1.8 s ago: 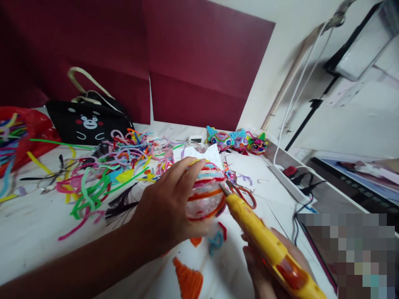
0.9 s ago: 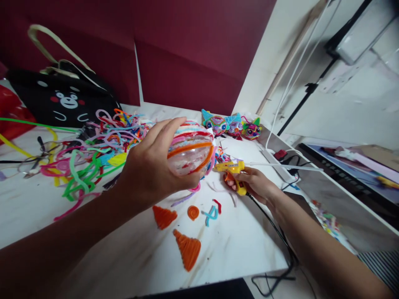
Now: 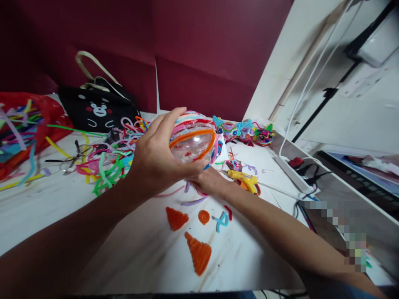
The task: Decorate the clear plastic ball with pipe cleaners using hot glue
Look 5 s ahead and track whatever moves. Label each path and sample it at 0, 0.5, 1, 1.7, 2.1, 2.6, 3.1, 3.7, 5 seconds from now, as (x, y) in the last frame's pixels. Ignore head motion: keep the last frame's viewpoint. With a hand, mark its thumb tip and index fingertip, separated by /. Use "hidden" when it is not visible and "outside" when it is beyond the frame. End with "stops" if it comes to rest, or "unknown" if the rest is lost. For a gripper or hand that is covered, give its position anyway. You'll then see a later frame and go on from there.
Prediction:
clear plastic ball decorated with pipe cleaners: (193, 140) (193, 146) (202, 157) (205, 163) (205, 163) (205, 165) (205, 167) (207, 168) (209, 167)
long purple pipe cleaner: (196, 201) (232, 172) (215, 180) (219, 180) (220, 180) (220, 181) (221, 184) (223, 184) (231, 187)
left hand: (199, 160)/(184, 109) (199, 158)/(188, 116) (204, 171)/(202, 131) (208, 175)/(209, 140) (208, 175)/(212, 141) (207, 176)/(211, 143) (211, 181)/(211, 150) (213, 182)/(212, 154) (210, 182)/(214, 157)
right hand: (192, 182)/(188, 185) (228, 145)/(229, 152) (227, 148)/(227, 151) (215, 158)/(217, 155) (215, 156)/(220, 162) (215, 154)/(220, 159) (217, 155)/(221, 163) (217, 154)/(223, 160) (226, 151)/(229, 153)

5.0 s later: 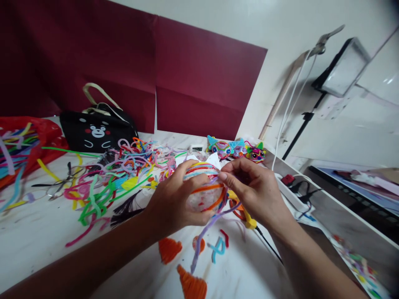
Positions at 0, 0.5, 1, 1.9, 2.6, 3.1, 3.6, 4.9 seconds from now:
clear plastic ball decorated with pipe cleaners: (204, 190) (204, 189) (204, 190) (207, 192) (210, 194) (210, 196) (213, 200) (216, 206)
long purple pipe cleaner: (224, 213) (228, 213) (230, 217) (239, 215) (247, 210) (231, 182) (235, 186) (230, 188)
left hand: (205, 206)/(208, 180) (206, 205)/(206, 181) (207, 206)/(205, 180) (207, 206)/(204, 178) (209, 208)/(199, 178) (210, 211)/(199, 178) (211, 214)/(203, 181) (213, 227)/(207, 187)
right hand: (219, 174)/(222, 177) (220, 174)/(228, 182) (217, 178)/(229, 184) (225, 179)/(234, 184) (227, 183)/(236, 184) (229, 186)/(237, 184) (234, 181)/(240, 188) (242, 192)/(224, 194)

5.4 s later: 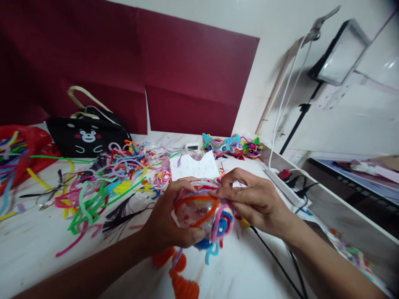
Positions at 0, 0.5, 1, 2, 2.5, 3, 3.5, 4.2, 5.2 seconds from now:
clear plastic ball decorated with pipe cleaners: (201, 214) (201, 210) (200, 208) (200, 207) (200, 209) (202, 210) (202, 210) (200, 212) (198, 203)
long purple pipe cleaner: (213, 193) (211, 189) (209, 187) (208, 186) (207, 185) (209, 184) (207, 186) (205, 186) (227, 192)
left hand: (200, 231)/(194, 193) (201, 228)/(193, 190) (201, 223)/(192, 186) (199, 218)/(192, 187) (202, 228)/(193, 190) (201, 226)/(193, 190) (202, 225)/(192, 190) (199, 226)/(194, 184) (192, 202)/(184, 173)
right hand: (227, 198)/(207, 200) (227, 194)/(205, 198) (224, 192)/(206, 198) (220, 193)/(207, 190) (221, 195)/(209, 196) (223, 196)/(207, 195) (222, 193)/(208, 197) (222, 195)/(207, 197) (232, 200)/(225, 188)

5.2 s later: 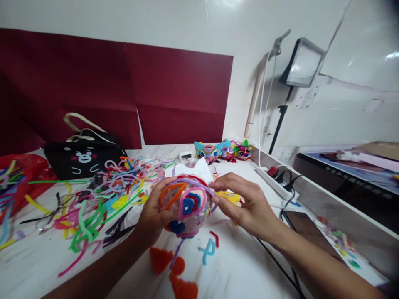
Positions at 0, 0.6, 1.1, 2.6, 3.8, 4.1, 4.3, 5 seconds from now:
clear plastic ball decorated with pipe cleaners: (186, 206) (188, 208) (187, 206) (199, 210) (196, 203) stops
left hand: (183, 206)/(175, 181) (185, 208)/(174, 184) (178, 198)/(175, 182) (191, 220)/(185, 186) (180, 202)/(196, 191) (175, 204)/(197, 196) (176, 206)/(195, 194) (178, 208)/(196, 191)
right hand: (213, 199)/(208, 189) (216, 198)/(210, 195) (212, 204)/(204, 191) (199, 238)/(209, 186) (203, 228)/(206, 183) (203, 225)/(205, 184) (203, 224)/(204, 184) (201, 222)/(202, 186)

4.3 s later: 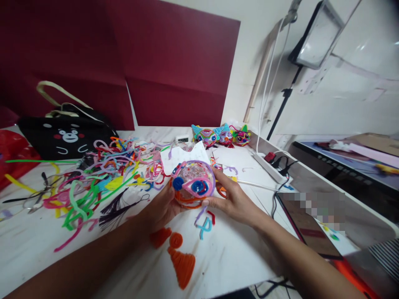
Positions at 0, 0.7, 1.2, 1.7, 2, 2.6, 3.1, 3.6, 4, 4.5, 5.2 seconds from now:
clear plastic ball decorated with pipe cleaners: (194, 184) (192, 185) (189, 185) (192, 185) (193, 185) (192, 186) (192, 188) (190, 190) (192, 190) (192, 193) (187, 183)
left hand: (173, 186)/(193, 175) (175, 188)/(194, 173) (178, 189)/(190, 172) (183, 198)/(187, 173) (185, 200)/(188, 173) (188, 203)/(190, 171) (185, 213)/(177, 165) (195, 213)/(182, 166) (195, 215)/(180, 170) (196, 216)/(182, 171) (192, 203)/(176, 165)
right hand: (201, 203)/(203, 165) (200, 202)/(200, 167) (198, 199)/(202, 167) (205, 202)/(207, 170) (206, 202)/(209, 170) (206, 204)/(210, 170) (207, 204)/(210, 172) (206, 205)/(208, 173) (213, 199)/(209, 173) (216, 194)/(209, 174) (235, 188)/(228, 181)

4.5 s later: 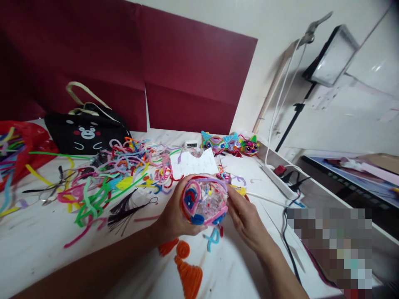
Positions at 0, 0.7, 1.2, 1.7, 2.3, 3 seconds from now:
clear plastic ball decorated with pipe cleaners: (205, 200) (198, 189) (198, 187) (197, 189) (201, 196) (202, 199)
yellow hot glue gun: (241, 192) (241, 192) (239, 195) (251, 180) (267, 198) (249, 206)
long purple pipe cleaner: (224, 186) (218, 180) (217, 178) (214, 174) (216, 179) (216, 181)
left hand: (207, 225)/(195, 177) (203, 211)/(188, 170) (204, 209)/(185, 168) (202, 209)/(185, 170) (203, 218)/(191, 175) (202, 220)/(194, 176)
right hand: (228, 204)/(224, 183) (247, 199)/(240, 191) (237, 201)/(243, 202) (249, 187)/(252, 193) (256, 216)/(267, 201) (244, 225)/(244, 207)

